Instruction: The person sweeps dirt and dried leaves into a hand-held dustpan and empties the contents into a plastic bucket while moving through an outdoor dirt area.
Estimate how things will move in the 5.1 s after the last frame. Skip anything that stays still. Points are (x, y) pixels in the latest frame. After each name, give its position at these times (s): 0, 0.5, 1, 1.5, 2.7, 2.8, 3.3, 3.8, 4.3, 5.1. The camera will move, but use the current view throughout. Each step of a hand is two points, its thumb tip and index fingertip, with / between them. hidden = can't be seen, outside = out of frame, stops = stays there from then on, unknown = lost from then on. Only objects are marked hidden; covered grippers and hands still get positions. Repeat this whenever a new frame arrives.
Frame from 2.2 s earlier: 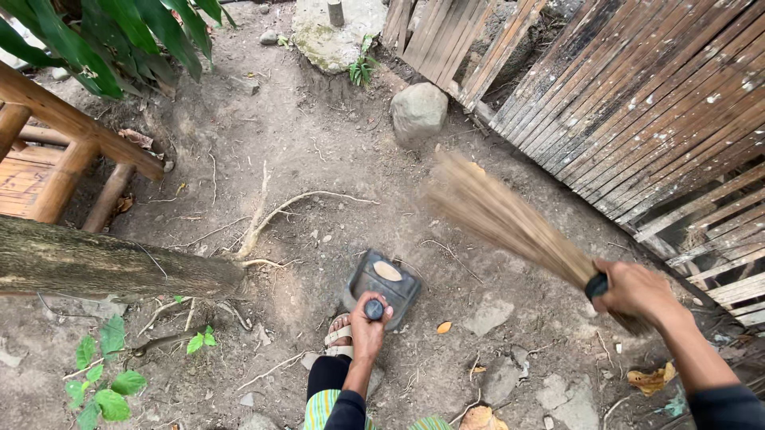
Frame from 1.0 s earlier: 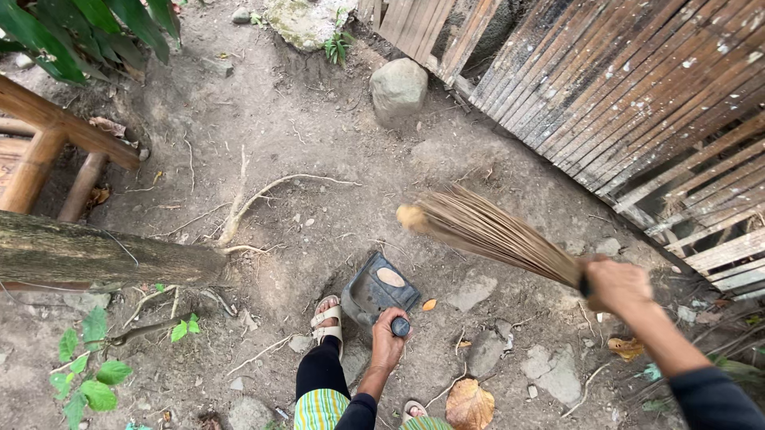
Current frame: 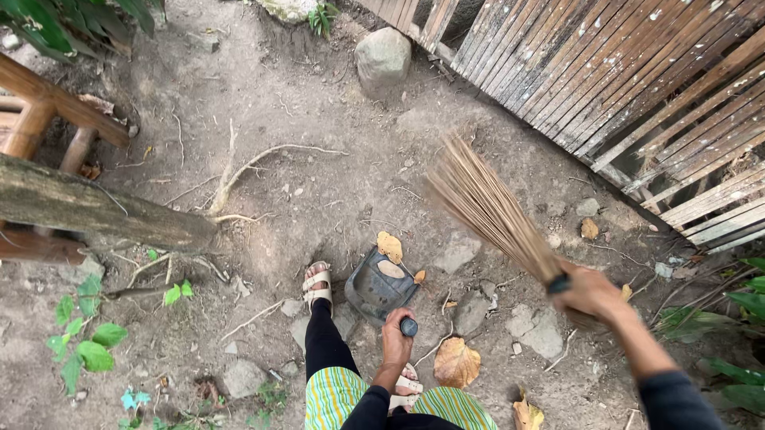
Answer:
stick broom: (508, 227) (472, 310) (446, 297) (469, 330) (585, 307) (575, 304) (597, 401) (578, 424) (591, 321) (542, 375)
dark dustpan with upright handle: (380, 287) (376, 294) (378, 306) (366, 331) (411, 389) (414, 390) (418, 384) (429, 389) (424, 387) (428, 394)
pale oval leaf: (391, 269) (393, 286) (395, 304) hidden hidden hidden hidden hidden hidden hidden
tan-yellow dried leaf: (390, 246) (392, 285) (381, 314) (365, 350) (410, 414) (414, 415) (422, 404) (436, 409) (433, 410) hidden
crumpled golden leaf: (625, 293) (625, 293) (625, 293) (625, 293) (625, 293) (625, 293) (592, 325) (573, 344) (516, 301) (428, 389)
small round brown leaf: (588, 228) (588, 228) (588, 228) (588, 228) (588, 228) (588, 228) (588, 228) (527, 280) (519, 274) (519, 274)
left hand: (410, 329)/(410, 319) (408, 336)/(403, 325) (397, 358)/(397, 349) (378, 382)/(375, 372) outside outside (418, 420)/(417, 408) (431, 423)/(429, 409) (434, 414)/(435, 408) (431, 419)/(428, 408)
right hand: (560, 306)/(559, 261) (532, 386)/(521, 337) (477, 392)/(481, 354) outside/(506, 386) (599, 395)/(625, 361) (586, 392)/(602, 361) outside outside (620, 426)/(633, 405) outside

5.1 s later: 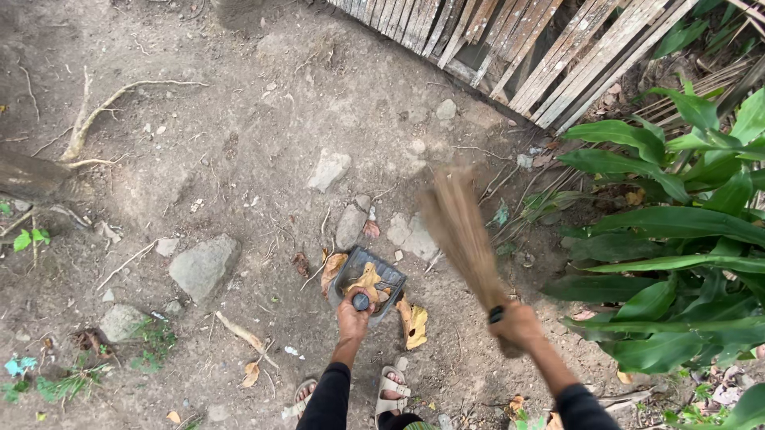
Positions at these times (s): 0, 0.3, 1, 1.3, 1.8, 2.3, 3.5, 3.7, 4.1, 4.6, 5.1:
stick broom: (470, 248) (418, 309) (364, 327) (355, 308) (298, 321) (301, 241) (303, 362) (386, 357) (396, 382) (406, 368) (310, 380)
dark dustpan with upright handle: (367, 284) (352, 298) (289, 309) (252, 328) (237, 327) (236, 327) (227, 335) (233, 323) (256, 332) (262, 332) (244, 344)
tan-yellow dried leaf: hidden hidden (287, 318) (253, 341) (239, 340) (237, 336) hidden hidden hidden hidden hidden
large round brown leaf: (332, 270) (332, 270) (272, 283) (247, 288) (247, 264) (248, 243) (206, 354) (236, 338) (261, 346) (273, 349) (250, 372)
crumpled golden leaf: (368, 282) (356, 295) (301, 266) (266, 298) (242, 297) (237, 286) (207, 322) (228, 314) (251, 320) (261, 320) (251, 320)
yellow leaf with curled brown end: (412, 322) (412, 322) (412, 322) (412, 322) (412, 322) (412, 322) (412, 322) (396, 318) (365, 310) (341, 302) hidden
left hand: (373, 306)/(367, 296) (346, 308)/(339, 297) (274, 354)/(267, 343) (238, 364)/(228, 355) (233, 358)/(227, 349) (227, 349)/(219, 337) (226, 356)/(219, 347) (215, 368)/(204, 360) (228, 375)/(220, 366) (256, 373)/(250, 361) (241, 371)/(232, 363)
right hand: (498, 331)/(510, 325) (477, 386)/(469, 351) (406, 420)/(412, 371) (395, 397)/(395, 342) (338, 397)/(340, 357) (331, 316)/(339, 274) outside/(367, 421) outside/(438, 428) outside outside/(445, 429) outside

